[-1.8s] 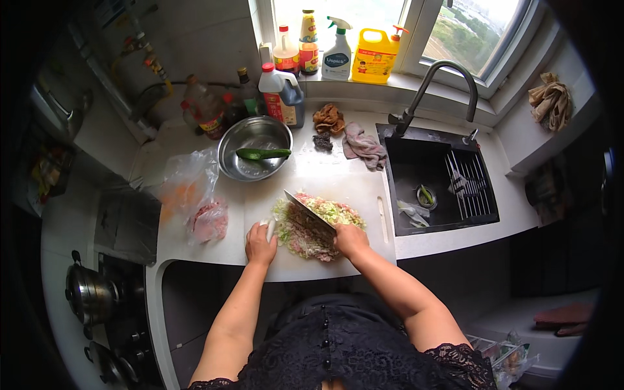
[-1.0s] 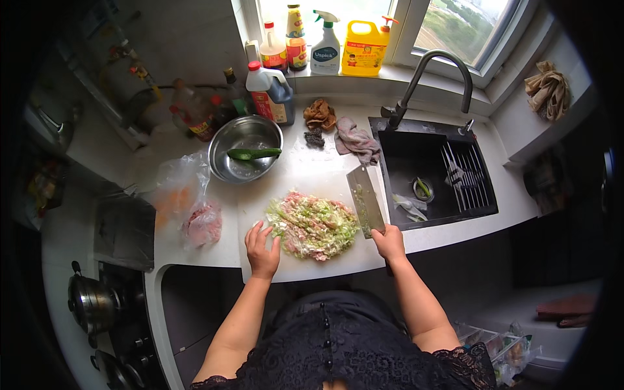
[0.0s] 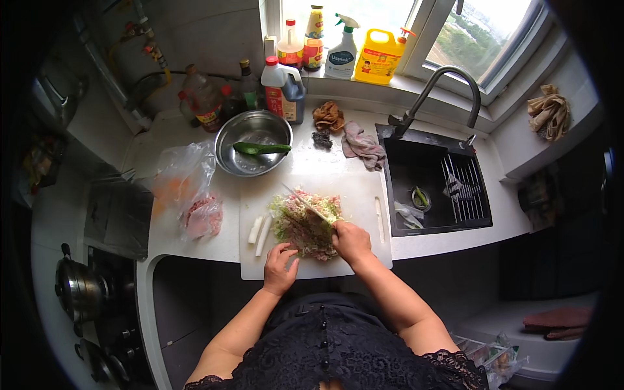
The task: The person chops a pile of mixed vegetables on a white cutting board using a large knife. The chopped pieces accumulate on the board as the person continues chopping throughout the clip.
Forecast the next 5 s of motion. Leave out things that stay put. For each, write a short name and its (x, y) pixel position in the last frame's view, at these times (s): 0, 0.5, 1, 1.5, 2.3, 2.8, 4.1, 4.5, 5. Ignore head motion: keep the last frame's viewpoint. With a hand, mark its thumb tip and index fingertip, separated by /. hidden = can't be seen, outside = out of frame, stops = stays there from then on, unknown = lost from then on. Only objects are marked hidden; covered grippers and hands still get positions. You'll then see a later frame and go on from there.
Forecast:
large steel cleaver: (310, 210) (314, 222) (319, 208) (304, 209) (317, 206) (315, 202) (342, 188) (337, 197) (313, 215)
left hand: (296, 261)/(295, 252) (293, 262)/(292, 256) (295, 258)/(293, 251) (288, 260)/(286, 260) stops
right hand: (336, 233)/(338, 231) (337, 241)/(341, 234) (344, 233)/(347, 226) (338, 234)/(341, 230) (343, 228)/(347, 225) (344, 229)/(346, 225) (364, 217)/(366, 215) (360, 225)/(362, 223) (342, 236)/(343, 232)

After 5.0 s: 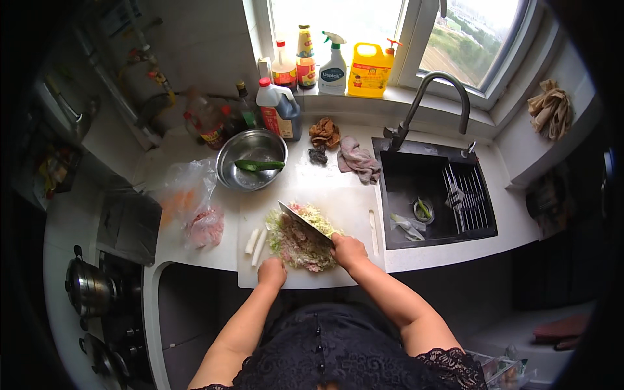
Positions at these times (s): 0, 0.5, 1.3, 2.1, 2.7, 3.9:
large steel cleaver: (306, 226) (300, 216) (308, 224) (308, 217) (316, 216) (306, 224)

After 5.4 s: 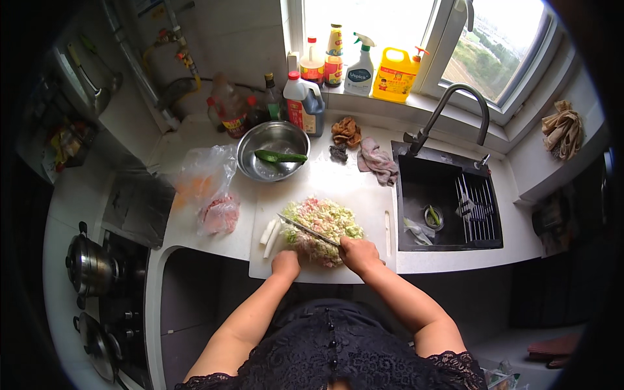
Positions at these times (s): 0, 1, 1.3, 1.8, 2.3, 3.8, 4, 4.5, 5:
large steel cleaver: (310, 231) (327, 211) (326, 206) (328, 212) (327, 210) (322, 216) (328, 217) (316, 221) (325, 221)
right hand: (342, 248)/(347, 249) (351, 237)/(355, 234) (353, 235)/(355, 232) (355, 234)/(358, 230) (352, 233)/(356, 229) (338, 255)/(340, 246) (344, 251)/(349, 248) stops

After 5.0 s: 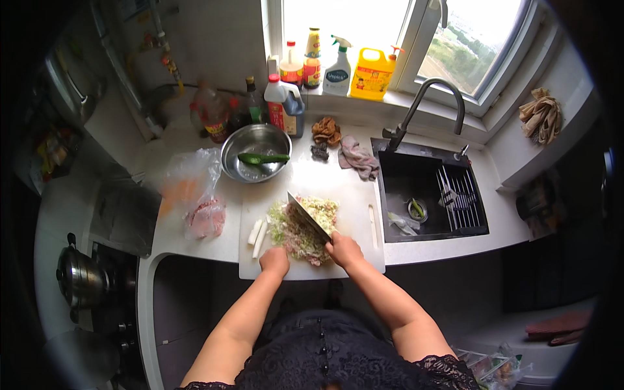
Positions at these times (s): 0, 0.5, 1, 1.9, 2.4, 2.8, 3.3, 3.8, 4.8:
large steel cleaver: (309, 218) (309, 216) (315, 215) (310, 210) (306, 219) (301, 214) (315, 216) (327, 202) (304, 213)
right hand: (328, 243)/(334, 241) (329, 241)/(335, 238) (334, 238)/(339, 236) (331, 239)/(336, 235) (326, 242)/(332, 239) (326, 240)/(330, 236) (335, 238)/(341, 236) (345, 235)/(350, 233) (325, 242)/(331, 240)

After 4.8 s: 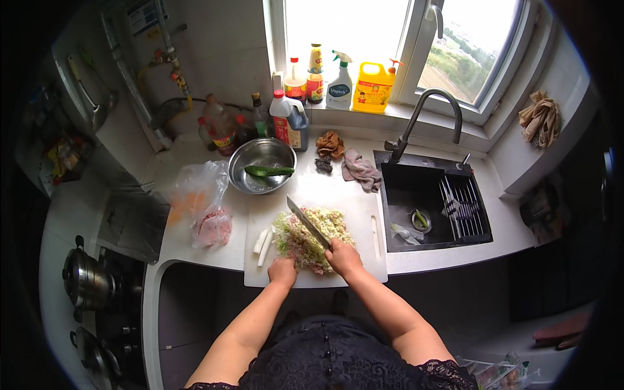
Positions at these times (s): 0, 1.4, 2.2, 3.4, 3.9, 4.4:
large steel cleaver: (308, 223) (322, 226) (314, 226) (323, 232) (317, 227) (318, 231)
right hand: (329, 252)/(335, 250) (340, 249)/(345, 248) (334, 251)/(340, 248) (342, 254)/(347, 251) (338, 254)/(342, 250) (335, 254)/(341, 251)

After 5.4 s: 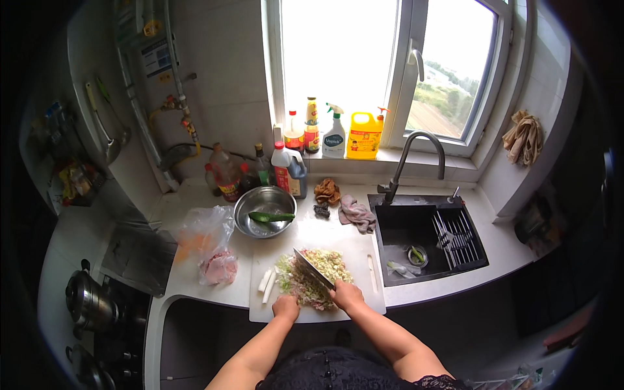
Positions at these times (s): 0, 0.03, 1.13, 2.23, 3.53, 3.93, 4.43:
large steel cleaver: (314, 270) (312, 268) (312, 275) (309, 263) (312, 274) (303, 256) (305, 265)
right hand: (331, 291)/(337, 289) (330, 290)/(336, 288) (328, 300)/(338, 295) (324, 289)/(332, 304) (318, 293)/(320, 305) (315, 283)/(317, 298) (316, 285)/(322, 299)

